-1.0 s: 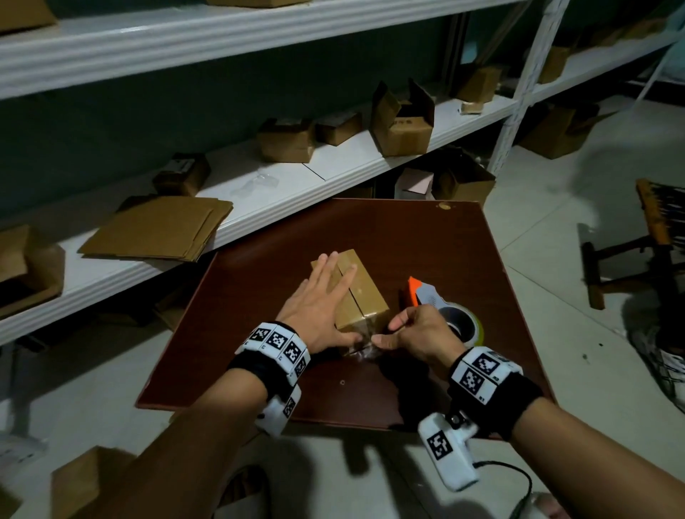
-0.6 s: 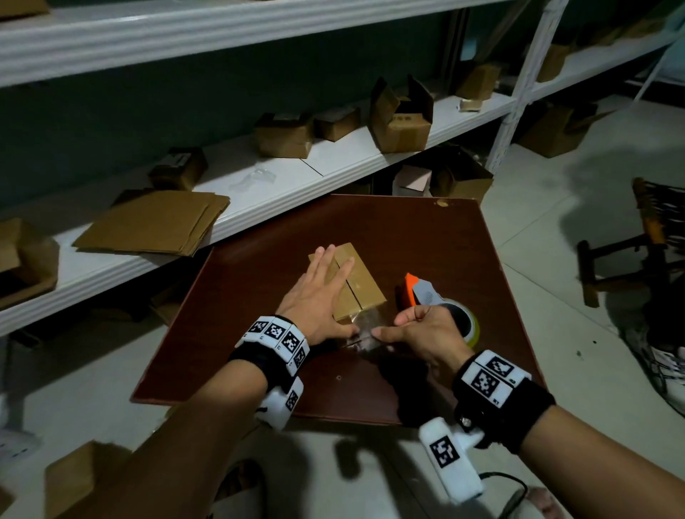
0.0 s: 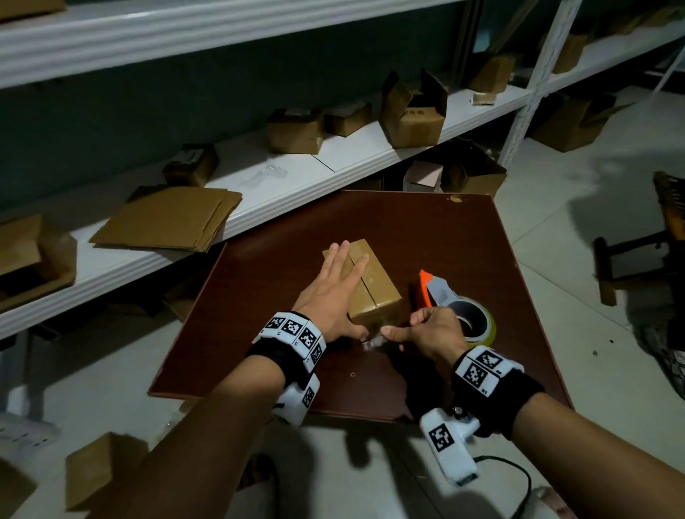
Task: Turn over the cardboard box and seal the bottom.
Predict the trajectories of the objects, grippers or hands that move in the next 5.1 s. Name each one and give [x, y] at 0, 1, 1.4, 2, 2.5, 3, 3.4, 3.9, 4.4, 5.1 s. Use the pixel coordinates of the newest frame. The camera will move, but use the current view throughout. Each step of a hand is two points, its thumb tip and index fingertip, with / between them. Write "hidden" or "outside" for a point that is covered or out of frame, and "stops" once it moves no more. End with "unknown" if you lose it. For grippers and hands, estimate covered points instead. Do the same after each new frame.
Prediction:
left hand: [365, 332]/[366, 251] [364, 346]/[364, 253] [382, 319]/[366, 252] [370, 330]/[366, 250] [369, 335]/[362, 255] [378, 320]/[363, 254] [382, 313]/[364, 253] [380, 314]/[364, 253] [383, 317]/[365, 252] [394, 327]/[360, 258]
right hand: [378, 333]/[412, 325] [377, 321]/[403, 321] [377, 320]/[401, 321] [374, 333]/[399, 319] [375, 328]/[403, 312] [378, 315]/[403, 316] [380, 306]/[408, 322] [375, 294]/[410, 323] [378, 293]/[407, 319] [404, 271]/[418, 286]

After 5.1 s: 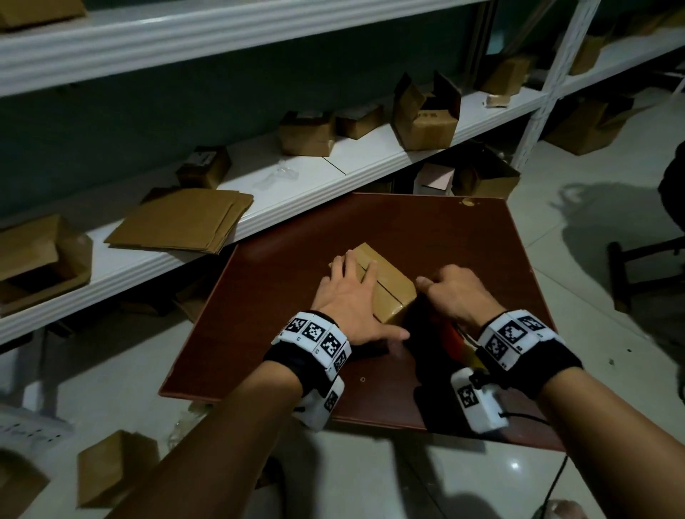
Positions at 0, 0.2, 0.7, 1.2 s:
small closed cardboard box: [375, 289] [372, 303] [378, 312] [380, 315]
left hand: [406, 333]/[371, 262] [391, 281]/[352, 258] [370, 288]/[327, 274] [381, 292]/[328, 282]
right hand: [416, 276]/[430, 291] [404, 282]/[425, 296] [391, 291]/[415, 302] [389, 292]/[410, 304]

